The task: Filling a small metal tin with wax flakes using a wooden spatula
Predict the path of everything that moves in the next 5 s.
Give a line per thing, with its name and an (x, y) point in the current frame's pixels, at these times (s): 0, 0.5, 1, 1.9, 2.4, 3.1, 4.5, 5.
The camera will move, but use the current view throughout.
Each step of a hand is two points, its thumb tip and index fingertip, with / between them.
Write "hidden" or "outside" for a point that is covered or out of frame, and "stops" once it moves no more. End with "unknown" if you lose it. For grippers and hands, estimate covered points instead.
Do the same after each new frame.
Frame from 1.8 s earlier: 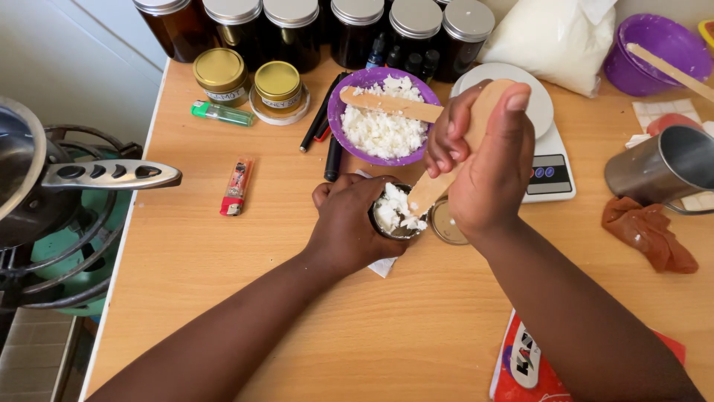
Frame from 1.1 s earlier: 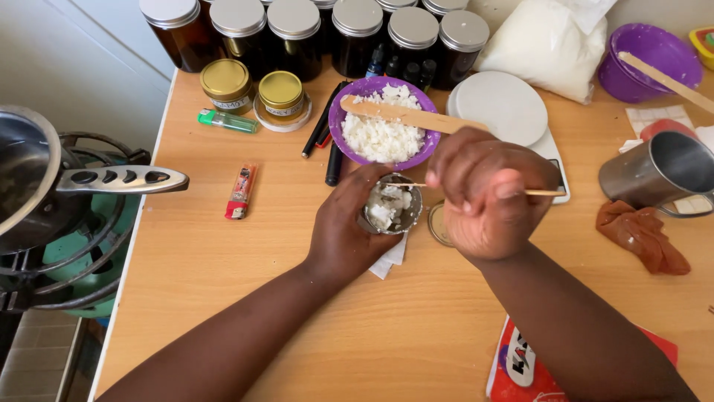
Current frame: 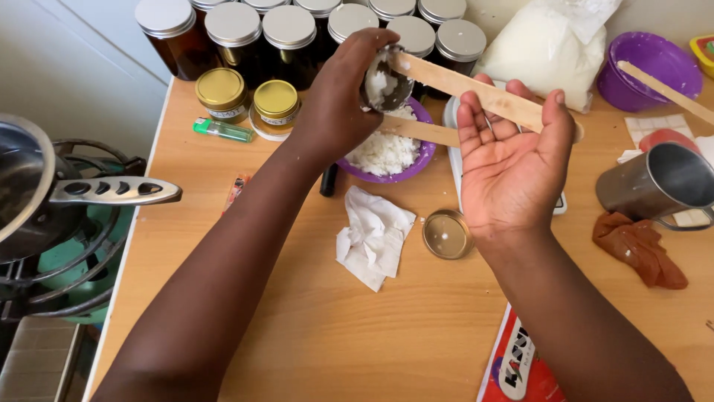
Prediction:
small round metal tin: (386, 79) (376, 119) (383, 112) (379, 95) (376, 89) (383, 98) (364, 77) (380, 224)
flat wooden spatula: (485, 97) (458, 125) (472, 123) (440, 128) (457, 124) (472, 108) (552, 81) (558, 163)
left hand: (369, 113)/(395, 40) (363, 123)/(405, 86) (358, 121)/(408, 76) (378, 112)/(405, 84) (373, 100)/(396, 72) (360, 104)/(399, 66) (393, 124)/(361, 56) (385, 252)/(385, 197)
right hand: (558, 96)/(512, 93) (479, 124)/(468, 127) (502, 120)/(485, 122) (439, 124)/(437, 125) (465, 117)/(461, 122) (510, 98)/(482, 107) (613, 47)/(572, 69) (614, 134)/(572, 152)

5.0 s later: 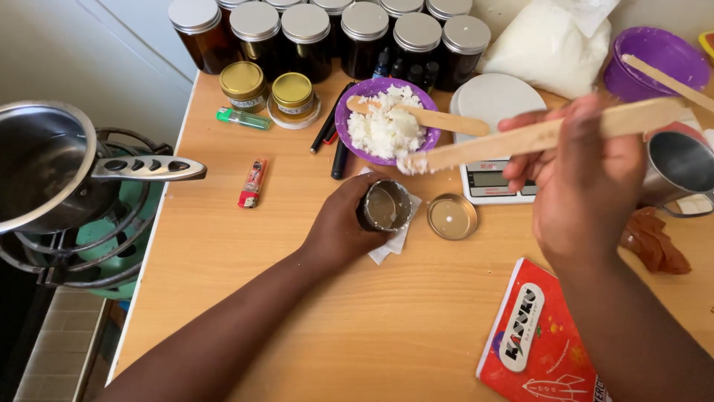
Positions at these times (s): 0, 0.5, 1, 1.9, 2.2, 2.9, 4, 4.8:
flat wooden spatula: (541, 136) (442, 209) (448, 195) (439, 193) (448, 176) (442, 202) (448, 194) (425, 218)
left hand: (389, 233)/(390, 181) (382, 233)/(388, 179) (383, 228)/(391, 179) (388, 226)/(388, 183) (385, 226)/(389, 183) (391, 223)/(387, 179) (384, 218)/(383, 176) (396, 234)/(395, 186)
right hand: (585, 105)/(555, 128) (431, 211)/(425, 203) (474, 183)/(456, 187) (437, 191)/(439, 190) (450, 174)/(439, 177) (438, 202)/(429, 210) (442, 192)/(434, 196) (410, 225)/(401, 224)

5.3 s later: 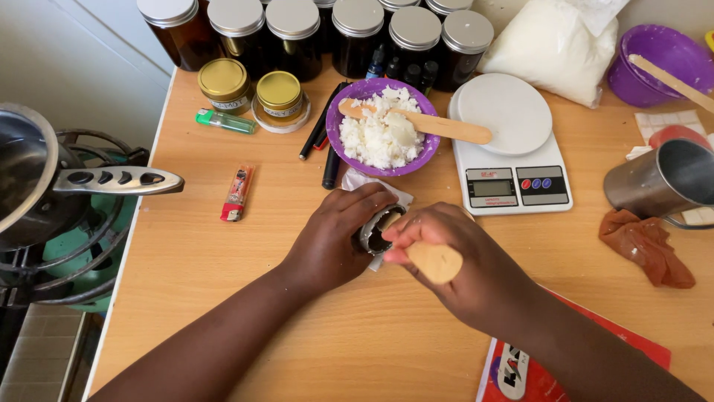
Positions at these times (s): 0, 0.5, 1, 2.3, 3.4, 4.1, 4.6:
small round metal tin: (382, 229) (380, 227) (372, 216) (368, 213) (363, 205) (365, 210) (360, 205)
flat wooden spatula: (418, 248) (446, 191) (462, 198) (465, 220) (452, 228) (458, 265) (458, 237)
left hand: (382, 242)/(395, 199) (390, 242)/(392, 197) (370, 228)/(385, 185) (374, 220)/(381, 180) (362, 216)/(362, 169) (367, 209)/(369, 176) (357, 211)/(359, 171)
right hand: (393, 259)/(400, 248) (434, 183)/(432, 199) (456, 191)/(439, 197) (478, 214)/(453, 205) (466, 215)/(456, 227) (462, 251)/(448, 269) (472, 220)/(463, 245)

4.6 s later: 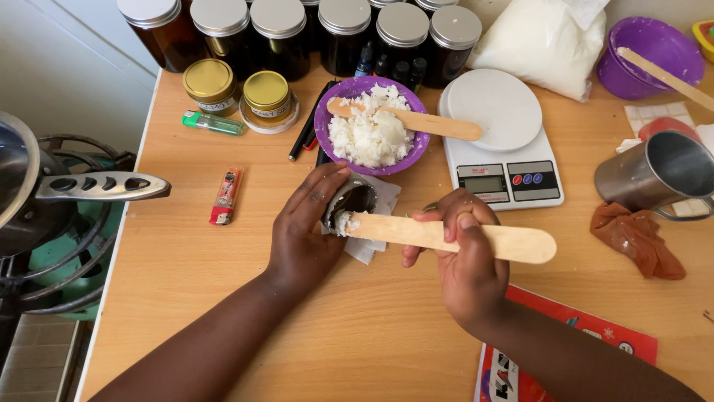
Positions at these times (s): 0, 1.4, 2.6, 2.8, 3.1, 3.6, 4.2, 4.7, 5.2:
small round metal tin: (349, 205) (340, 197) (365, 227) stops
flat wooden spatula: (448, 236) (433, 207) (469, 154) (444, 128) (391, 59) (328, 58) (311, 42) (329, 45) (315, 33)
flat wooden spatula: (405, 119) (405, 119) (405, 119) (405, 119) (405, 119) (418, 120) (430, 84) (404, 91) (405, 103)
left hand: (346, 212)/(347, 172) (343, 204)/(329, 160) (384, 224)/(345, 161) (385, 165)/(368, 103) (405, 92)/(401, 70) (371, 51)/(372, 41) (336, 25)/(343, 45) (361, 43)/(358, 48) (341, 24)/(335, 33)
right hand: (462, 218)/(453, 243) (465, 197)/(446, 205) (473, 144)/(467, 130) (427, 117)/(447, 78) (410, 123)/(445, 19) (442, 131)/(463, 150) (473, 85)/(480, 112) (441, 98)/(448, 75) (432, 106)/(441, 89)

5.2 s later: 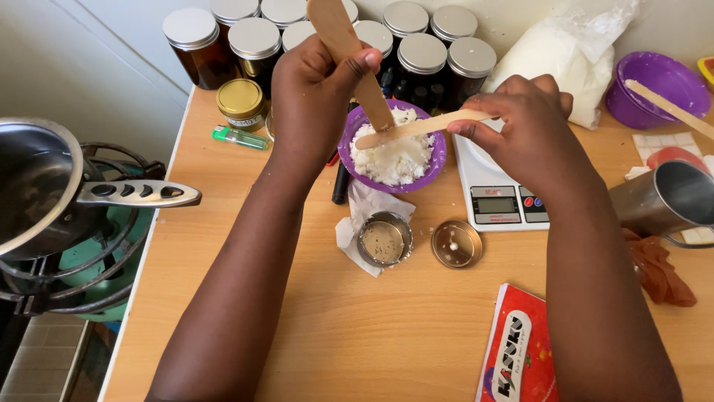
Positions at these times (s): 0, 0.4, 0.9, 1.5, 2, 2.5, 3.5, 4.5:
flat wooden spatula: (353, 61) (352, 63) (344, 60) (343, 57) (363, 66) (388, 80) (367, 76) (381, 81)
flat wooden spatula: (428, 125) (427, 124) (442, 123) (441, 123) (465, 108) (448, 128) (469, 136) (447, 135)
left hand: (377, 54)/(370, 61) (377, 55)/(371, 65) (364, 48)/(361, 60) (361, 43)/(357, 52) (391, 61)/(385, 65) (415, 73)/(409, 77) (387, 59)/(383, 66) (409, 70)/(405, 74)
right hand: (453, 128)/(461, 113) (457, 124)/(460, 111) (459, 123)/(464, 117) (459, 124)/(463, 119) (466, 113)/(483, 100) (449, 123)/(488, 168) (511, 144)/(557, 197) (459, 133)/(510, 163)

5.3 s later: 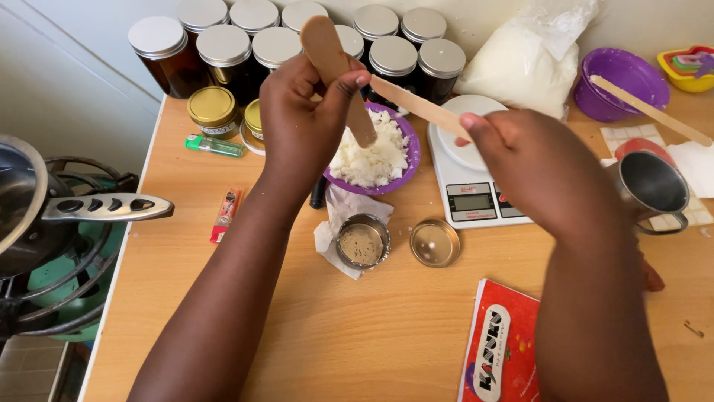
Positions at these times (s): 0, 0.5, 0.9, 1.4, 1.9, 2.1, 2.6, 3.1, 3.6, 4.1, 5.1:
flat wooden spatula: (339, 82) (344, 86) (336, 81) (344, 99) (341, 99) (320, 78) (328, 76) (315, 72) (321, 74) (308, 63) (329, 79)
flat wooden spatula: (426, 109) (410, 139) (420, 130) (427, 125) (418, 137) (414, 150) (398, 137) (417, 137) (408, 129) (429, 132) (425, 141)
left hand: (365, 70)/(362, 75) (368, 77)/(363, 82) (364, 77)/(361, 80) (374, 101)/(368, 107) (361, 92)/(363, 109) (350, 76)/(349, 85) (354, 71)/(352, 73) (341, 63)/(333, 65) (349, 79)/(343, 75) (327, 52)/(322, 53) (360, 78)/(357, 81)
right hand: (466, 115)/(498, 168) (439, 142)/(446, 189) (480, 133)/(499, 185) (461, 118)/(452, 139) (451, 132)/(477, 156) (442, 142)/(477, 160) (451, 146)/(442, 135) (457, 133)/(446, 123) (465, 126)/(450, 105) (469, 131)/(459, 118) (455, 132)/(484, 160)

